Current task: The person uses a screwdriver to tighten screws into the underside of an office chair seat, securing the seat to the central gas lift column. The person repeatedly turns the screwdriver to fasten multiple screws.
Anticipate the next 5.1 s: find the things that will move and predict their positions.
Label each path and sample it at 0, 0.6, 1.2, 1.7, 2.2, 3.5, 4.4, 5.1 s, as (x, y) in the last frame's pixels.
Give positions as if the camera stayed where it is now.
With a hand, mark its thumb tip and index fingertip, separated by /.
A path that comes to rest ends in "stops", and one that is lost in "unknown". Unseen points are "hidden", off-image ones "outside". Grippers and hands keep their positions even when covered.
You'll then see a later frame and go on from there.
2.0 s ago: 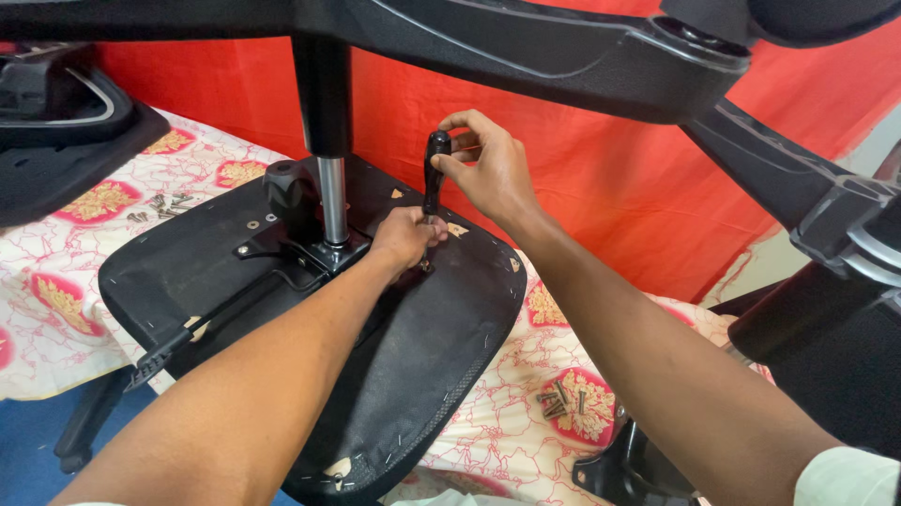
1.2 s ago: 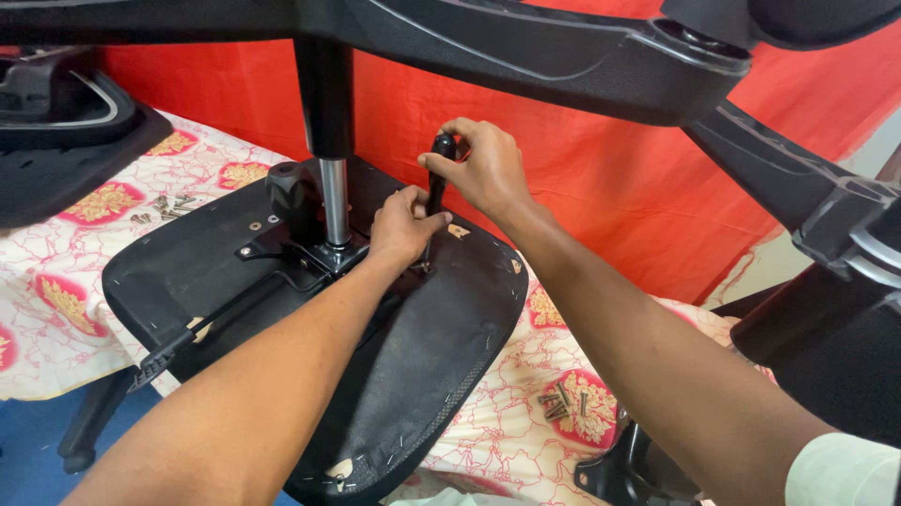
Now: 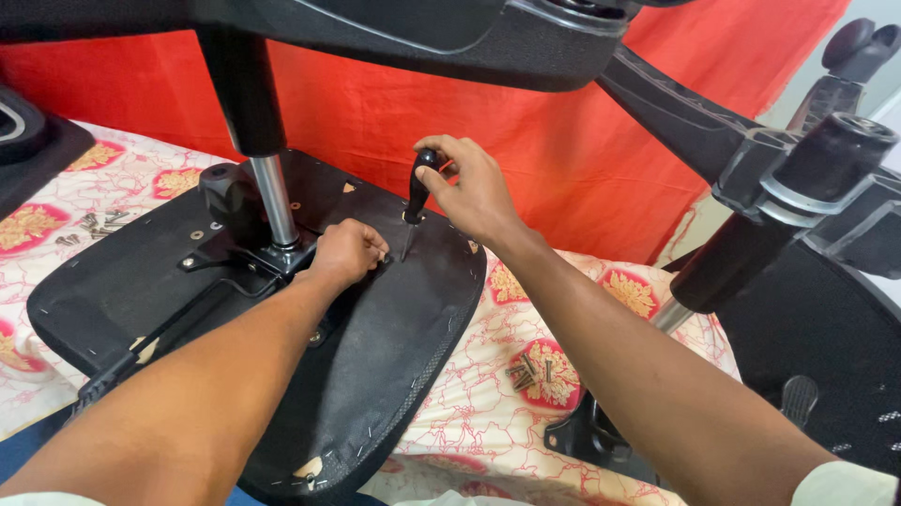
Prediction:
black-handled screwdriver: (415, 204) (420, 204) (413, 200) (398, 197) (391, 196) (394, 194) (401, 184) (388, 188)
left hand: (376, 253)/(384, 252) (367, 249)/(377, 246) (369, 249)/(374, 245) (363, 249)/(361, 245) (369, 253)/(357, 249) (374, 248)/(364, 236) (384, 250)/(390, 237) (386, 244)/(389, 241)
right hand: (422, 172)/(421, 147) (433, 171)/(433, 151) (428, 168)/(427, 147) (414, 168)/(412, 145) (397, 167)/(395, 141) (393, 168)/(402, 141) (395, 150)/(403, 121) (374, 153)/(382, 125)

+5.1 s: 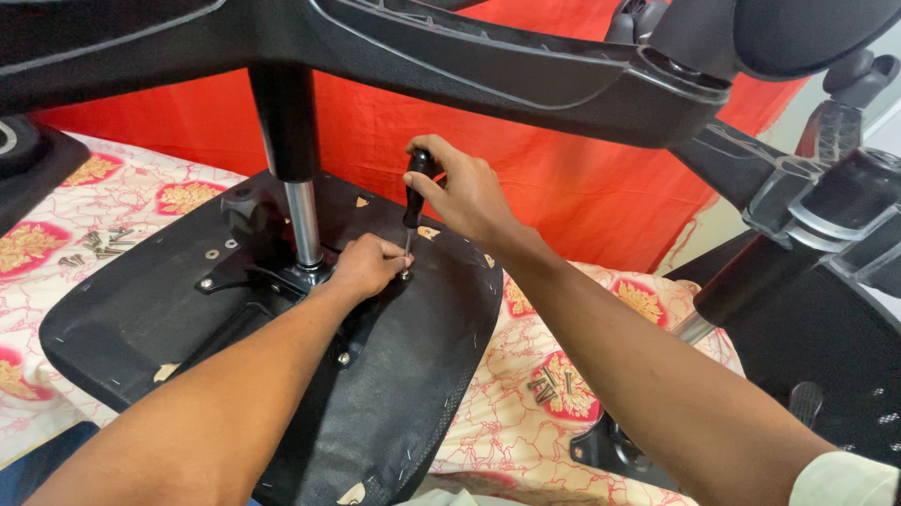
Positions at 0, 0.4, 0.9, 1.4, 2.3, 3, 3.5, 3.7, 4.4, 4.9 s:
left hand: (408, 261)/(410, 257) (413, 250)/(411, 252) (426, 228)/(426, 227) (439, 222)/(414, 215) (426, 224)/(431, 215) (432, 221)/(425, 201) (418, 213)/(406, 188) (422, 216)/(406, 212) (427, 216)/(413, 206) (433, 211)/(410, 210)
right hand: (408, 178)/(414, 148) (402, 162)/(405, 139) (383, 160)/(406, 132) (395, 166)/(427, 176) (394, 173)/(411, 166) (384, 184)/(417, 175) (405, 167)/(406, 157) (400, 170)/(432, 166) (406, 175)/(415, 148) (410, 167)/(448, 171)

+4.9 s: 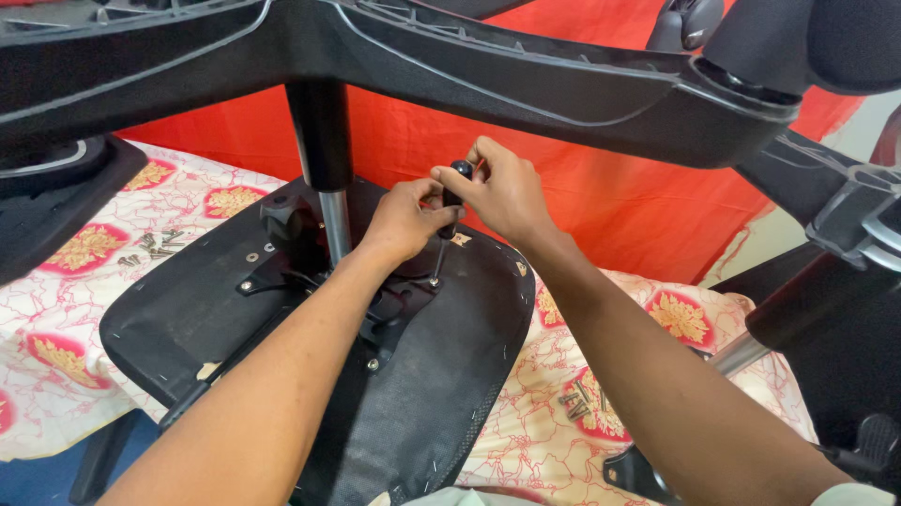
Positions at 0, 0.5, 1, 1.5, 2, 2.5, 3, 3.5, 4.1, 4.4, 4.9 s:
left hand: (460, 217)/(437, 215) (454, 216)/(441, 193) (460, 230)/(433, 200) (462, 233)/(454, 214) (448, 218)/(439, 200) (451, 222)/(444, 203) (459, 226)/(444, 215) (460, 218)/(441, 197) (462, 229)/(446, 228) (455, 219)/(443, 208) (461, 223)/(447, 223)
right hand: (439, 174)/(476, 178) (435, 179)/(469, 176) (433, 186)/(469, 178) (436, 182)/(458, 174) (447, 183)/(454, 168) (446, 174)/(445, 165) (447, 187)/(458, 158) (432, 182)/(474, 178) (438, 183)/(479, 188) (454, 178)/(452, 170) (449, 179)/(449, 157)

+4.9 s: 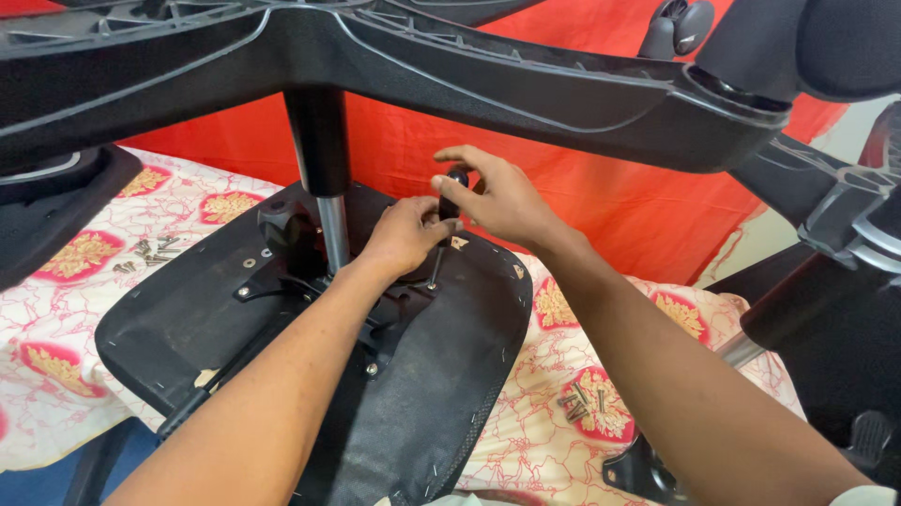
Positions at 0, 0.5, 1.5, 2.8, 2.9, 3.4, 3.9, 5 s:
left hand: (457, 230)/(442, 229) (453, 233)/(445, 226) (443, 239)/(442, 227) (467, 244)/(450, 213) (464, 240)/(442, 224) (465, 241)/(444, 218) (452, 228)/(439, 212) (444, 232)/(432, 218)
right hand: (443, 187)/(443, 164) (426, 187)/(452, 179) (430, 197)/(448, 185) (442, 192)/(475, 193) (434, 195)/(475, 198) (439, 193)/(467, 192) (448, 186)/(445, 187) (441, 186)/(435, 172)

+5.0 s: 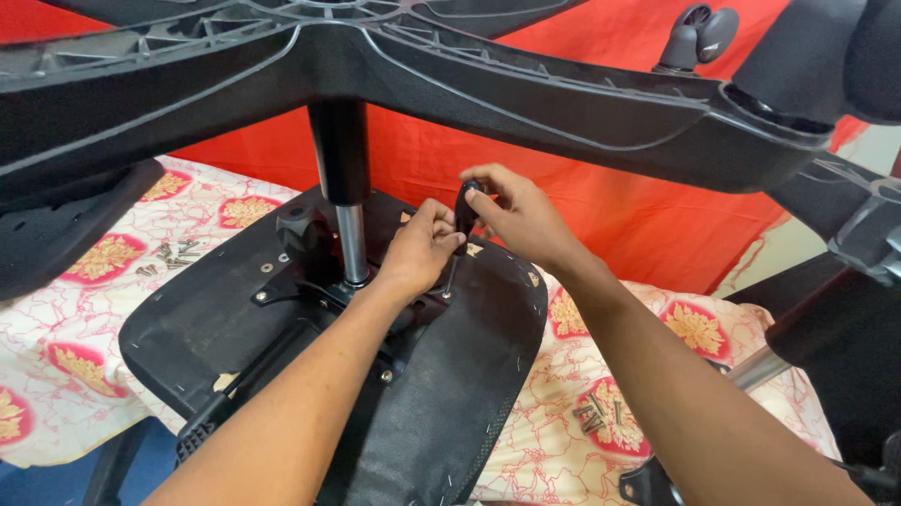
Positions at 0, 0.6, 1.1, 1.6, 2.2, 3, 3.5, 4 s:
left hand: (464, 238)/(452, 224) (468, 233)/(470, 211) (464, 242)/(454, 230) (461, 238)/(452, 225) (462, 243)/(455, 241) (464, 249)/(435, 248) (469, 249)/(467, 231) (465, 243)/(466, 233)
right hand: (464, 194)/(457, 179) (453, 201)/(451, 174) (454, 201)/(452, 186) (456, 202)/(448, 179) (450, 213)/(446, 192) (441, 205)/(459, 196) (455, 204)/(474, 203) (460, 203)/(460, 188)

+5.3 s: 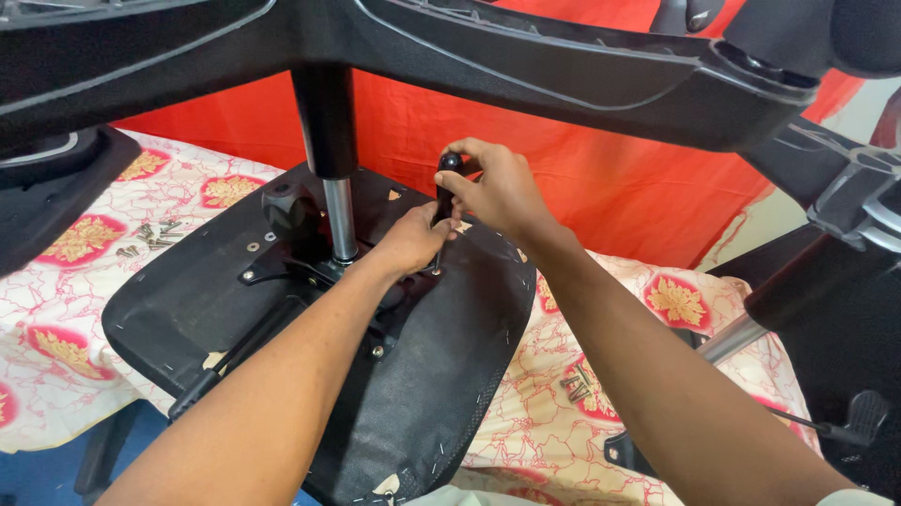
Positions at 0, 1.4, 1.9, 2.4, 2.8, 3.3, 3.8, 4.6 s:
black-handled screwdriver: (443, 209) (446, 210) (444, 226) (448, 228) (446, 221) stops
left hand: (453, 223)/(454, 229) (456, 216)/(453, 208) (455, 227)/(435, 194) (474, 186)/(454, 168) (451, 181)/(452, 167) (454, 189)/(465, 164) (446, 179)/(464, 149) (457, 184)/(442, 157)
right hand: (439, 178)/(442, 163) (442, 177)/(445, 165) (437, 213)/(426, 191) (440, 219)/(445, 206) (431, 216)/(436, 211) (435, 226)/(434, 219) (440, 214)/(438, 199) (428, 222)/(452, 207)

